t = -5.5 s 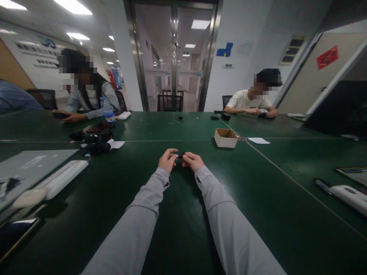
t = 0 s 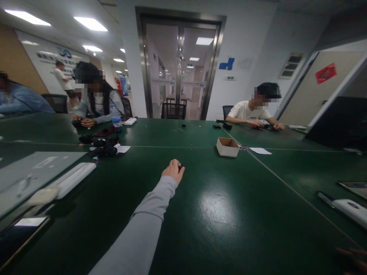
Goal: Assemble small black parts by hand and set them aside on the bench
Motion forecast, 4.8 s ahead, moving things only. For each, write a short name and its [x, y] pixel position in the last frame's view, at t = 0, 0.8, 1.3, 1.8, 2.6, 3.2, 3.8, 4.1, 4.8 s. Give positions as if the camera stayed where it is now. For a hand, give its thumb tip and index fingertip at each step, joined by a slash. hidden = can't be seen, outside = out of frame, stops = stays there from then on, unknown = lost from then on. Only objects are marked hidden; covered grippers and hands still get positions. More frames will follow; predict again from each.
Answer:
left hand: [183, 167]/[179, 165] [184, 170]/[179, 165] [184, 157]/[176, 158] [175, 157]/[177, 163] [180, 161]/[179, 158] [181, 162]/[180, 159] [182, 162]/[180, 159] [182, 161]/[180, 162] [180, 158]/[178, 166]

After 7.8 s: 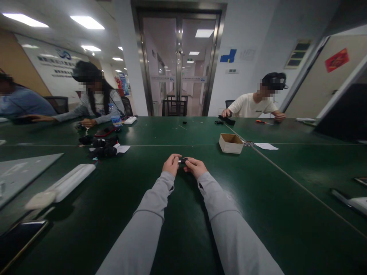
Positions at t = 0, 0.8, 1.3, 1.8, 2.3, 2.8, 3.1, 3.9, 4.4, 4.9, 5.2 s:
left hand: [177, 157]/[180, 157] [178, 158]/[181, 157] [178, 159]/[181, 156] [179, 157]/[181, 157] [180, 159]/[180, 157] [180, 158]/[179, 160] [180, 157]/[178, 162] [179, 156]/[178, 165] [179, 155]/[178, 165] [180, 156]/[178, 164] [181, 157]/[179, 160]

